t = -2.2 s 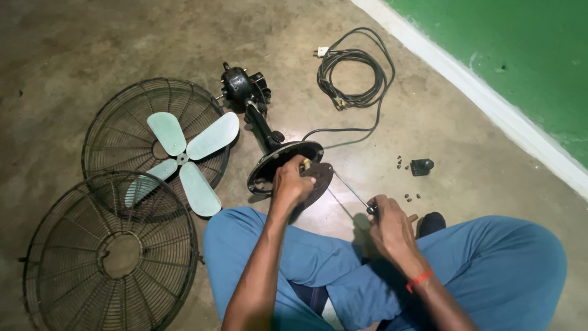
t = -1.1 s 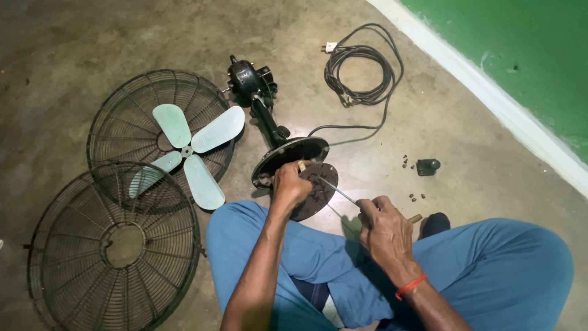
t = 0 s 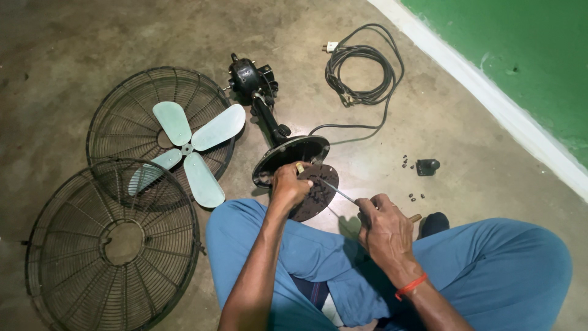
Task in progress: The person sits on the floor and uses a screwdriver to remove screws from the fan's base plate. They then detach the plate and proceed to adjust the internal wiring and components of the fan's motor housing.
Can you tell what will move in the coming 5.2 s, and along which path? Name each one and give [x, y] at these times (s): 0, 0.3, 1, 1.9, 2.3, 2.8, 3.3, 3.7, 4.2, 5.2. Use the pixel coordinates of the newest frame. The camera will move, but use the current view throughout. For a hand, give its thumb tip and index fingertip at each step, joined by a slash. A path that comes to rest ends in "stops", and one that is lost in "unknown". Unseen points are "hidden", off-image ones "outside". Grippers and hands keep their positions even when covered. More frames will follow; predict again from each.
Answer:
left hand: [311, 182]/[310, 166] [314, 182]/[311, 166] [313, 182]/[309, 166] [313, 184]/[313, 167] [314, 187]/[314, 168] [314, 188]/[314, 171] [311, 186]/[314, 170] [312, 186]/[315, 171] [314, 188]/[316, 172] [313, 190]/[322, 170]
right hand: [366, 220]/[357, 203] [365, 222]/[357, 203] [363, 223]/[357, 204] [366, 224]/[354, 203] [359, 220]/[351, 208] [357, 225]/[360, 208] [361, 222]/[355, 210] [361, 217]/[361, 208] [363, 221]/[363, 215] [360, 216]/[360, 210]

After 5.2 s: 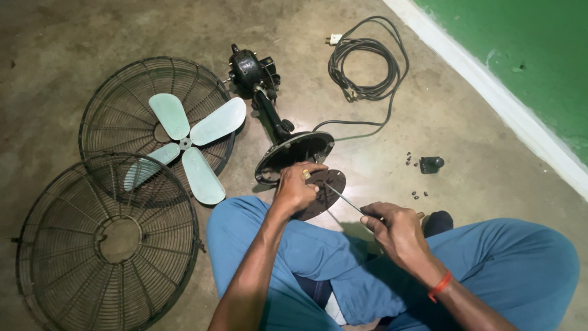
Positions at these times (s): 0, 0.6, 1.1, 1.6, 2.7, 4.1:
right hand: [363, 216]/[363, 209] [365, 217]/[366, 210] [366, 218]/[367, 211] [365, 220]/[364, 216] [367, 217]/[361, 217] [369, 226]/[366, 220]

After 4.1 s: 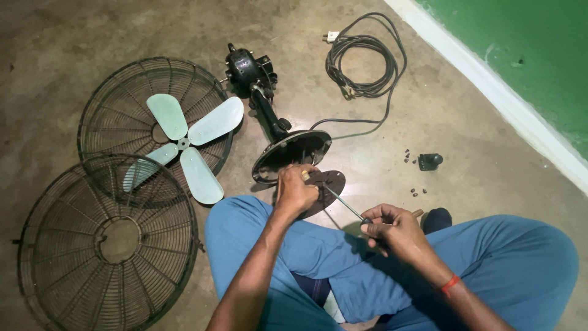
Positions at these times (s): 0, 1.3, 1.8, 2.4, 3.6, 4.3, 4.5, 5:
right hand: [365, 226]/[363, 220] [363, 227]/[362, 219] [363, 224]/[364, 214] [360, 220]/[357, 225] [357, 232]/[355, 217] [372, 213]/[364, 219] [364, 216]/[366, 219] [364, 237]/[357, 221]

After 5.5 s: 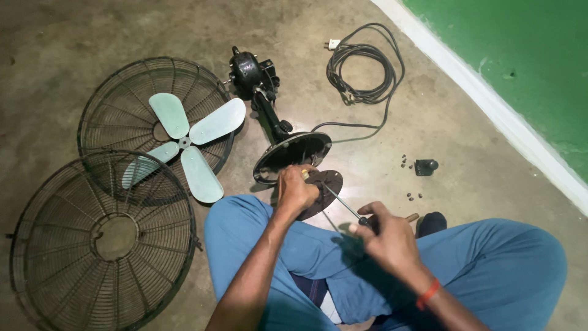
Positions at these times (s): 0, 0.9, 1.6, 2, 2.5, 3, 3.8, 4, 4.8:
right hand: [357, 228]/[366, 215] [356, 221]/[367, 212] [370, 211]/[362, 220] [366, 227]/[365, 217] [368, 218]/[362, 218] [357, 228]/[365, 219] [360, 226]/[361, 216] [362, 228]/[359, 217] [371, 212]/[364, 220]

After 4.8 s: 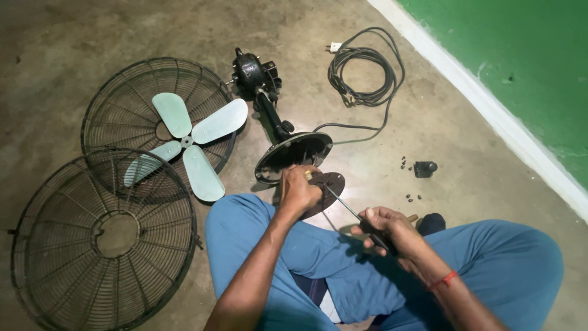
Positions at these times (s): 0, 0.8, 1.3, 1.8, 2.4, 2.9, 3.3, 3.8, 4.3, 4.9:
right hand: [371, 213]/[364, 221] [358, 225]/[358, 218] [369, 221]/[359, 223] [354, 230]/[363, 226] [367, 216]/[358, 225] [351, 237]/[356, 212] [356, 224]/[357, 214] [368, 218]/[360, 219] [353, 229]/[358, 215] [361, 215]/[357, 217]

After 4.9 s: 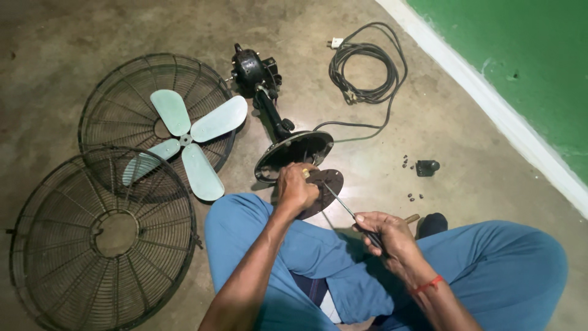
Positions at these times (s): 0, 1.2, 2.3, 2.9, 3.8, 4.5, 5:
black-handled screwdriver: [356, 219] [356, 218] [354, 217] [368, 212] [357, 160] [357, 158] [362, 170]
left hand: [313, 184]/[316, 170] [312, 183]/[316, 169] [311, 181]/[315, 168] [313, 185]/[318, 166] [314, 189]/[313, 149] [303, 193]/[304, 183] [300, 191]/[306, 177]
right hand: [361, 218]/[357, 219] [358, 221]/[356, 218] [351, 221]/[355, 215] [358, 224]/[368, 221] [344, 176]/[354, 171] [342, 174]/[351, 168] [347, 183]/[353, 179]

